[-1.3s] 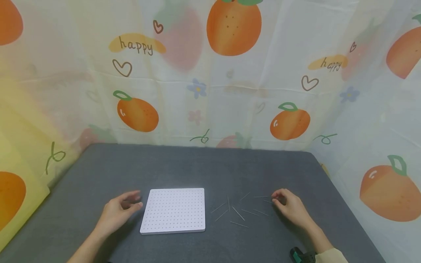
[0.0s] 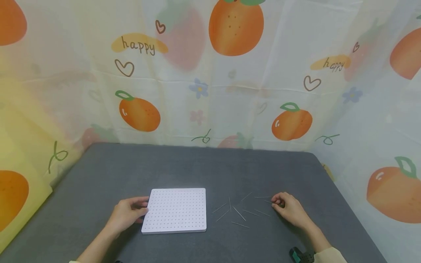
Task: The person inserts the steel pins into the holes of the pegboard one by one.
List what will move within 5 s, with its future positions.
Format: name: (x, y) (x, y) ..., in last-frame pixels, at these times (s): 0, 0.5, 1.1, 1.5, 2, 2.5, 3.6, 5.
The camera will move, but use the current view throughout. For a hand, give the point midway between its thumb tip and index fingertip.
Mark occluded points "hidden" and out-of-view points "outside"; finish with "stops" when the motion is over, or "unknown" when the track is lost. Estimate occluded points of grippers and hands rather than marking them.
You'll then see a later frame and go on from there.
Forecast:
thin steel pin: (270, 202) (271, 203) (270, 202) (272, 202) (269, 200) (259, 195) (231, 192) (202, 191)
right hand: (268, 203) (268, 203) (267, 202) (269, 202) (266, 198) (256, 195) (227, 192) (199, 187)

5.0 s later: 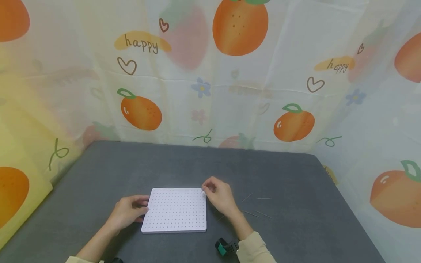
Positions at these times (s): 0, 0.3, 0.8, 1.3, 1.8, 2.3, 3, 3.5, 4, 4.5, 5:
thin steel pin: (203, 191) (197, 192) (195, 195) stops
right hand: (200, 187) (195, 189) (193, 192) (192, 194) (193, 195) (202, 193) (224, 189) (245, 192) (256, 193) (259, 195) (258, 197)

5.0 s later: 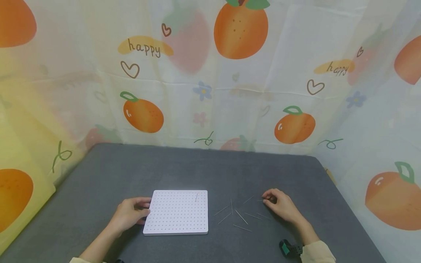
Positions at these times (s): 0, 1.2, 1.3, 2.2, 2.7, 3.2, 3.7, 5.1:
thin steel pin: (262, 200) (263, 200) (263, 200) (261, 194) (253, 190) (245, 191) (234, 192) (206, 193)
right hand: (259, 199) (259, 199) (259, 199) (257, 193) (250, 190) (241, 191) (231, 190) (204, 191)

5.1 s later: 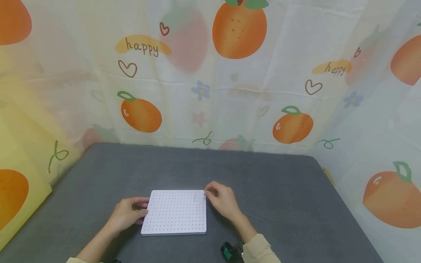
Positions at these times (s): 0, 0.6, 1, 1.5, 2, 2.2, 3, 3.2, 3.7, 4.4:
right hand: (202, 191) (199, 191) (198, 193) (198, 193) (206, 192) (212, 193) (246, 199) (251, 201) (260, 209) (260, 213)

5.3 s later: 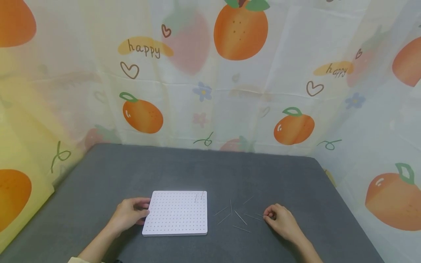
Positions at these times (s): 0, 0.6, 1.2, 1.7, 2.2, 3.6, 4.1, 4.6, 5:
thin steel pin: (262, 216) (262, 216) (261, 210) (251, 203) (241, 200) (204, 202) (196, 203) (193, 205) (192, 205)
right hand: (260, 216) (260, 216) (259, 209) (248, 203) (238, 199) (202, 198) (194, 200) (191, 202) (190, 204)

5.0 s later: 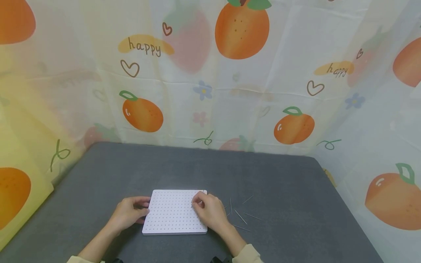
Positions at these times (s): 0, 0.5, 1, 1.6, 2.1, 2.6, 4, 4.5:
right hand: (191, 203) (191, 204) (198, 202) (214, 201) (231, 202) (242, 203) (247, 215) (248, 216)

